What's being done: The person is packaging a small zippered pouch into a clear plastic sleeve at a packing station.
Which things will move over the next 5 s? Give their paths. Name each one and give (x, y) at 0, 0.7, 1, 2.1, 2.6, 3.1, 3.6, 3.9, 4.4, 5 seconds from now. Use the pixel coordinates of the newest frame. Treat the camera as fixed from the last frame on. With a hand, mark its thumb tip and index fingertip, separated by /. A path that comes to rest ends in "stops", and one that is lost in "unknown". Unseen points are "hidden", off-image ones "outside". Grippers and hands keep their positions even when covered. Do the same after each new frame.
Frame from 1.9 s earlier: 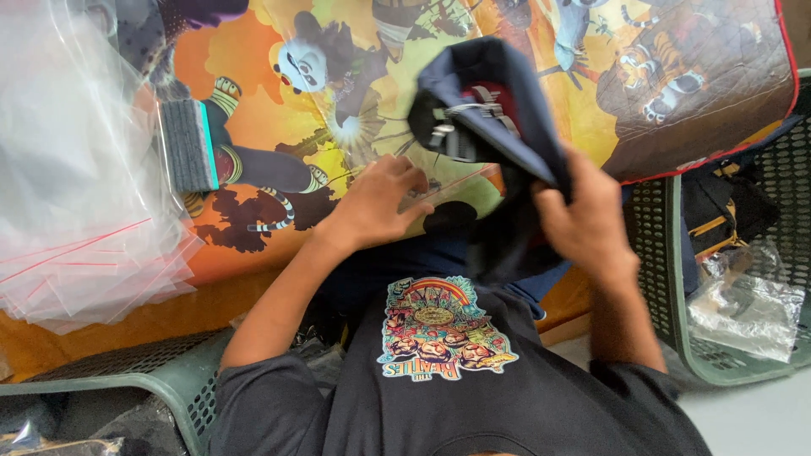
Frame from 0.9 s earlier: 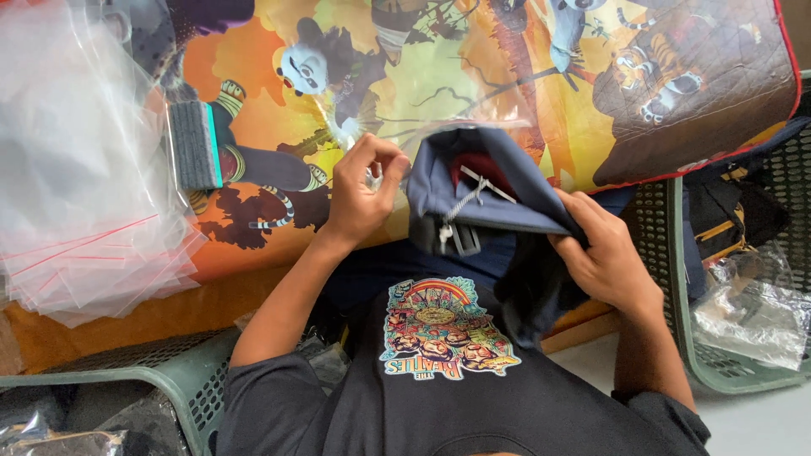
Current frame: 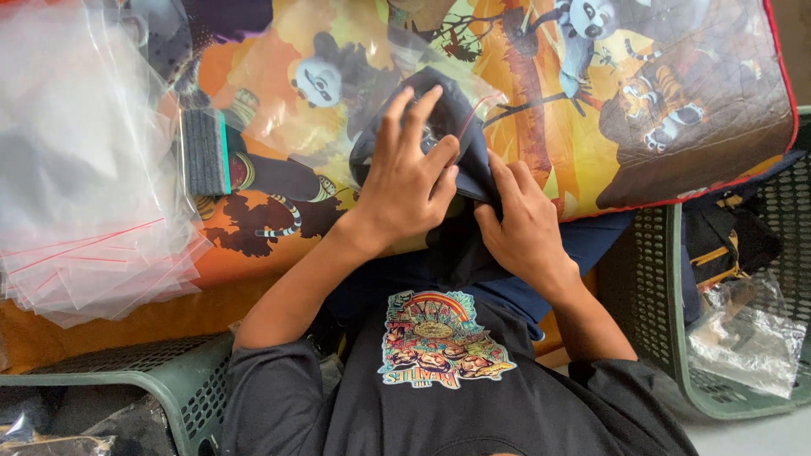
navy and maroon zippered pouch: (444, 165) (419, 142) (418, 140) (421, 150) (416, 133) (399, 122) (402, 119) (400, 118) (396, 110) (385, 103)
clear plastic zip sleeve: (367, 82) (372, 88) (378, 93) (403, 121) (408, 113) (396, 109) (398, 107) (397, 107) (394, 105) (385, 103)
left hand: (452, 162)/(444, 158) (447, 184)/(436, 164) (423, 204)/(417, 159) (409, 272)/(394, 214) (395, 251)/(355, 208) (349, 232)/(352, 202) (380, 211)/(352, 190) (367, 204)/(358, 214) (364, 217)/(356, 206) (389, 217)/(350, 201)
right hand: (485, 203)/(487, 152) (489, 144)/(489, 104) (459, 178)/(479, 120) (500, 227)/(509, 168) (487, 208)/(500, 180) (479, 190)/(476, 161) (471, 180)/(472, 163) (471, 179)/(471, 165) (412, 195)/(418, 156) (450, 189)/(441, 124)

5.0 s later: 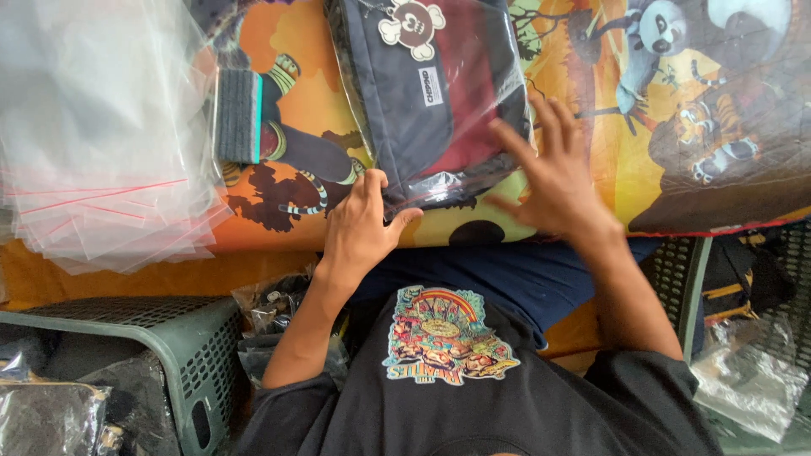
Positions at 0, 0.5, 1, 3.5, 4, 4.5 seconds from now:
clear plastic zip sleeve: (433, 91) (427, 107) stops
left hand: (420, 212)/(382, 189) (405, 218)/(373, 235) (415, 225)/(395, 200) outside outside (404, 96)/(403, 70)
right hand: (487, 191)/(494, 123) (505, 183)/(509, 171) (490, 222)/(494, 175) unknown

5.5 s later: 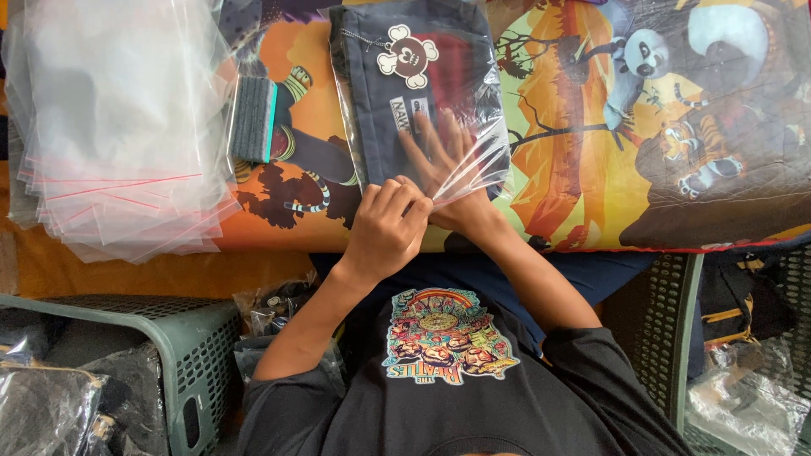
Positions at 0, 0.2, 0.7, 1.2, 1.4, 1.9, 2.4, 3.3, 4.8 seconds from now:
navy and maroon zippered pouch: (424, 104) (421, 107) (423, 114) (427, 109) (427, 108) (427, 99) (433, 93) (441, 88) (436, 107)
clear plastic zip sleeve: (424, 108) (423, 112) (424, 120) (428, 115) (428, 114) (427, 105) (433, 99) (440, 95) (436, 114)
white NAWRI label: (400, 117) (402, 119) (407, 116) (409, 110) (411, 109) (411, 103) (415, 97) (421, 82) (421, 107)
left hand: (423, 200)/(423, 211) (424, 212)/(423, 204) (428, 214)/(419, 202) (422, 199)/(398, 201) (427, 194)/(402, 203) (437, 191)/(412, 195) (414, 166)/(407, 171) (392, 179)/(398, 181) (400, 189)/(403, 202)
right hand: (400, 181)/(402, 138) (415, 213)/(412, 160) (524, 198)/(530, 198) (532, 187)/(529, 197) (518, 187)/(520, 187) (479, 166)/(479, 169) (471, 156)/(474, 152) (487, 177)/(477, 175) (537, 186)/(533, 190)

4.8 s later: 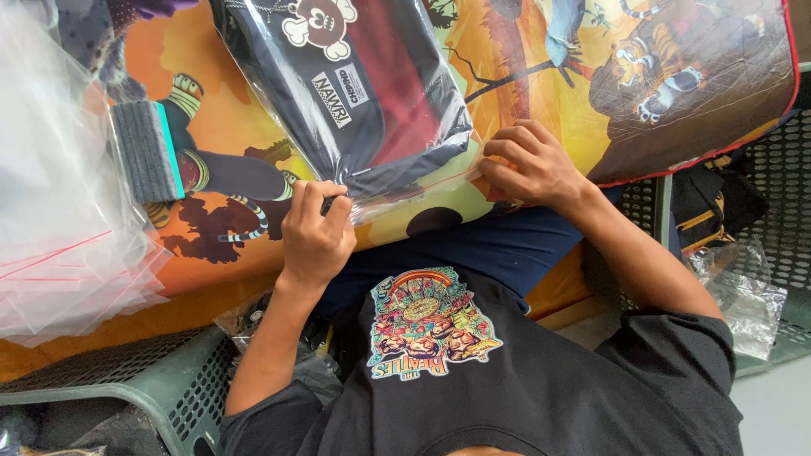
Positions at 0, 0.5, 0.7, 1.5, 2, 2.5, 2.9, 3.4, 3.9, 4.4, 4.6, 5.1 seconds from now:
right hand: (482, 161)/(479, 165) (473, 168)/(475, 169) (475, 171)/(477, 173) (457, 176)/(460, 176) (450, 178)/(458, 177) (449, 173)/(456, 185) (440, 178)/(446, 183) (446, 177)/(449, 182) (438, 177)/(443, 183) (433, 181)/(438, 182) (433, 182)/(438, 185) (423, 187)/(431, 188)

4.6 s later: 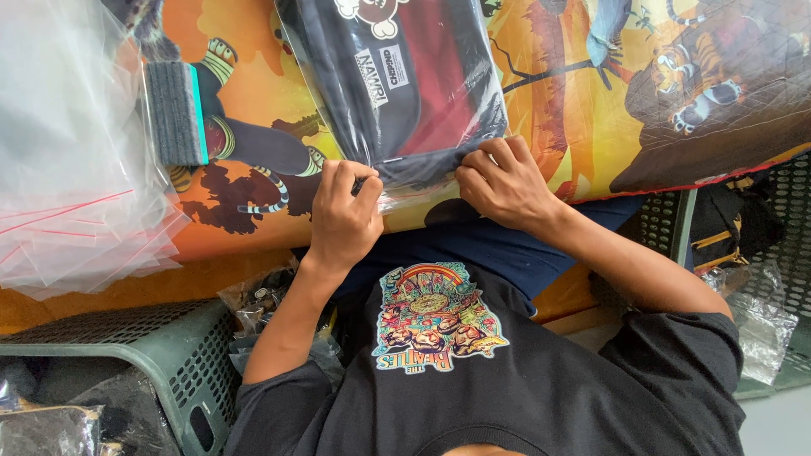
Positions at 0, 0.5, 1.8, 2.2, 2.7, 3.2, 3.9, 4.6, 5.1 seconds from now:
right hand: (462, 170)/(467, 174) (452, 174)/(459, 176) (440, 183)/(448, 182) (438, 183)/(445, 182) (433, 181)/(442, 182) (437, 182)/(437, 184) (433, 183)/(438, 184) (424, 188)/(432, 188) (430, 181)/(436, 183)

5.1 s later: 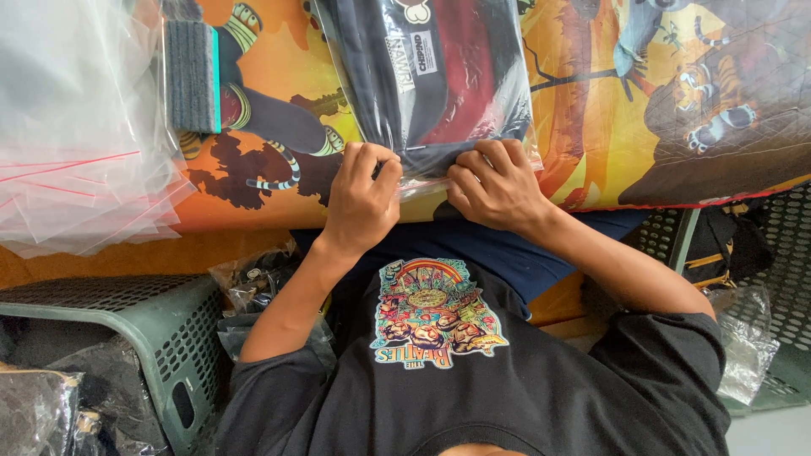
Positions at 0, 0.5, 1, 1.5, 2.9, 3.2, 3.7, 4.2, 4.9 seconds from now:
left hand: (386, 166)/(392, 179) (393, 182)/(366, 171) (401, 182)/(378, 178) (403, 182)/(378, 178) (404, 181)/(383, 175) (405, 182)/(383, 174) (404, 182)/(383, 175) (405, 182)/(384, 174) (393, 187)/(381, 180)
right hand: (451, 171)/(456, 174) (451, 177)/(453, 179) (447, 173)/(453, 175) (449, 177)/(452, 175) (433, 181)/(443, 180) (429, 182)/(440, 180) (424, 181)/(433, 182) (419, 183)/(427, 184) (412, 186)/(420, 187)

